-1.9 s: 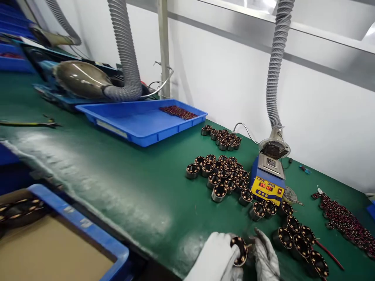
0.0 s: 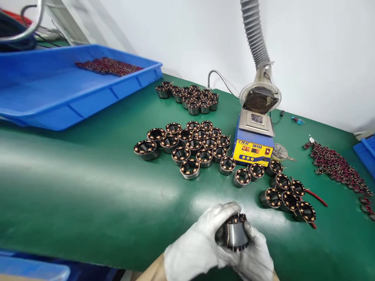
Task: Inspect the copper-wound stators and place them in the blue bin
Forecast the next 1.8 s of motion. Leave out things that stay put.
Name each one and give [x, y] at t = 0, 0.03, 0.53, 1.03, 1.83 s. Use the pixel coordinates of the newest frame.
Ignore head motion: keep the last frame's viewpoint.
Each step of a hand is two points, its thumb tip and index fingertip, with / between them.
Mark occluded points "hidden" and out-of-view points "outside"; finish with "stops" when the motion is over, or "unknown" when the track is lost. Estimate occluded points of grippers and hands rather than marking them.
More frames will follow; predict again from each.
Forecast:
copper-wound stator: [235, 233] [235, 231] [239, 229] [233, 231] [229, 226]
left hand: [233, 251]/[239, 211] [234, 254]/[243, 215] [230, 256]/[235, 207] [237, 206]/[238, 200] [225, 206]/[224, 192]
right hand: [245, 222]/[227, 223] [244, 223]/[227, 223] [250, 215]/[230, 214] [243, 221]/[227, 223] [213, 232]/[226, 223]

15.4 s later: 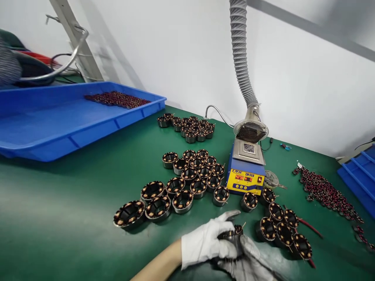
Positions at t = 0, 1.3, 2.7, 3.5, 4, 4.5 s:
copper-wound stator: [232, 241] [237, 248] [220, 265] stops
left hand: [231, 262]/[238, 238] [224, 253]/[220, 215] [214, 238]/[212, 224] [202, 224]/[201, 216] [201, 232]/[207, 224] [204, 248]/[205, 224]
right hand: [240, 239]/[228, 233] [244, 233]/[221, 240] [205, 279]/[219, 256] outside/[220, 261] outside/[221, 262] [207, 280]/[218, 260]

